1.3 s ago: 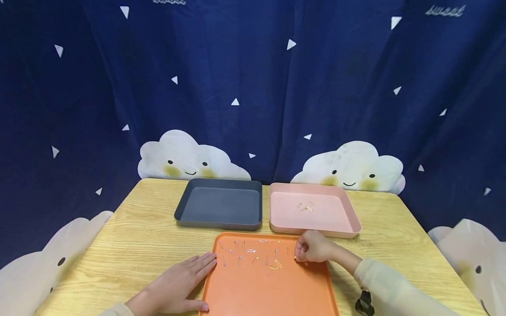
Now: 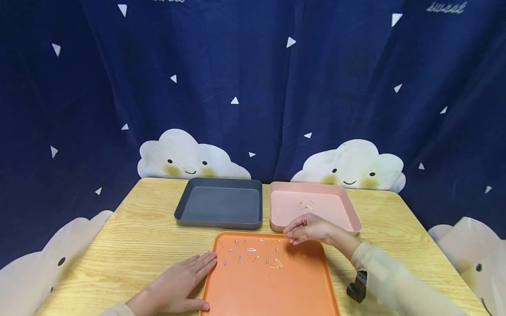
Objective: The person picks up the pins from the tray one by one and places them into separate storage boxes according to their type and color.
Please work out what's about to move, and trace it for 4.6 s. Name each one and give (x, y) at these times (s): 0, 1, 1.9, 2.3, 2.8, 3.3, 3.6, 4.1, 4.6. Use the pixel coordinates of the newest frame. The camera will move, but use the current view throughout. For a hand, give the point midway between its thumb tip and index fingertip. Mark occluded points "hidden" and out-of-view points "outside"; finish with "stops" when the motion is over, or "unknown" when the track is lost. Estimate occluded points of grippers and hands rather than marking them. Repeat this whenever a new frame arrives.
small gold safety pin: (289, 239) (298, 206) (298, 194) (294, 195) (290, 205) stops
right hand: (289, 235) (298, 204) (299, 192) (298, 197) (296, 198) (293, 220) (290, 243) (289, 252) (292, 255)

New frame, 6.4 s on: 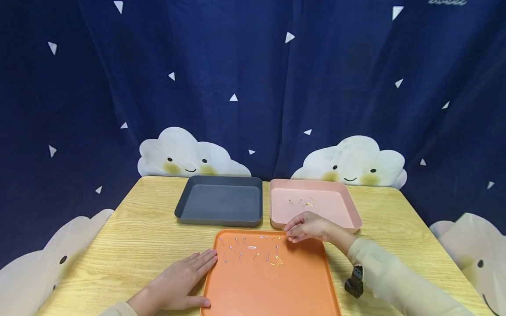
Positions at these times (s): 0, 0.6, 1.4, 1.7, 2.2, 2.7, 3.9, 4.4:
small gold safety pin: (287, 234) (290, 219) (299, 197) (303, 192) (310, 195) (315, 196) hidden hidden
right hand: (289, 234) (292, 221) (300, 197) (304, 192) (313, 197) (319, 196) (300, 204) (284, 250)

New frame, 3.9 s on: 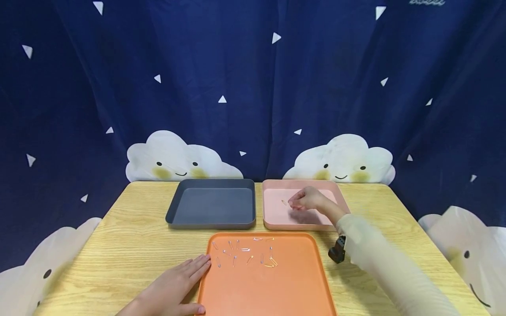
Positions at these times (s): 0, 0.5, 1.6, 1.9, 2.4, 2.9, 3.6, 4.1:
gold safety pin: (268, 266) (268, 266) (268, 266) (267, 266) (270, 264) (272, 255) (271, 241) (270, 233)
right hand: (292, 204) (278, 251) (271, 265) (272, 264) (274, 263) (276, 253) (274, 239) (273, 231)

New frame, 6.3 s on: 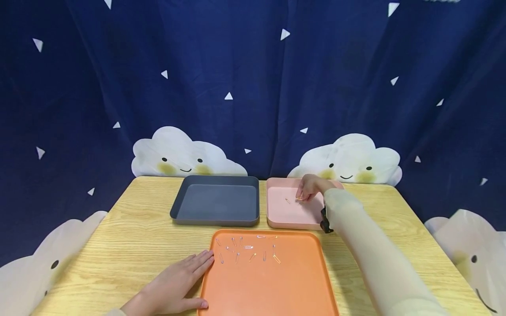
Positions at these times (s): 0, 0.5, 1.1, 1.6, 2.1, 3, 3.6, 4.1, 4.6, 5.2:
gold safety pin: (277, 259) (277, 259) (277, 259) (277, 259) (277, 261) (274, 263) (275, 265) (276, 261) (277, 255) (283, 236)
right hand: (303, 200) (301, 203) (287, 215) (281, 257) (281, 265) (278, 263) (279, 266) (279, 260) (280, 254) (285, 235)

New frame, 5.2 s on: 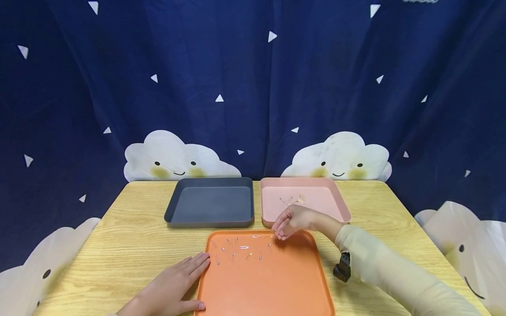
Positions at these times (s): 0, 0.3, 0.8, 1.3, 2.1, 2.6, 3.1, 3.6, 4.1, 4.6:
gold safety pin: (277, 235) (281, 220) (287, 203) (296, 193) (297, 193) hidden hidden hidden hidden hidden
small gold safety pin: (270, 236) (270, 236) (270, 236) (270, 236) (270, 236) (270, 236) (270, 236) (272, 241) (282, 255) (279, 254)
right hand: (279, 234) (283, 221) (291, 203) (300, 194) (300, 192) (285, 197) (268, 231) (274, 242) (286, 255) (284, 256)

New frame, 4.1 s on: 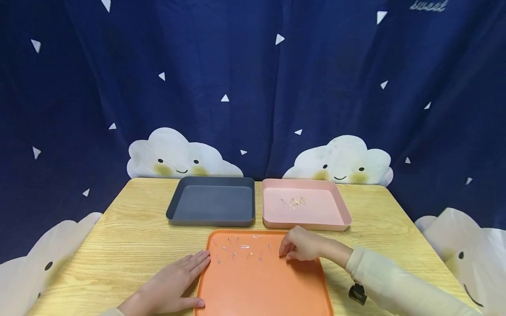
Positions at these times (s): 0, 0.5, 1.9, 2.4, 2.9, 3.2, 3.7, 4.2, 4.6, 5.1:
small gold safety pin: (282, 255) (280, 254) (274, 252) (277, 245) (283, 232) (288, 218) (297, 201) (301, 194) (300, 193) hidden
right hand: (287, 256) (284, 257) (276, 251) (277, 241) (283, 227) (288, 215) (298, 199) (303, 194) (301, 192) (294, 193)

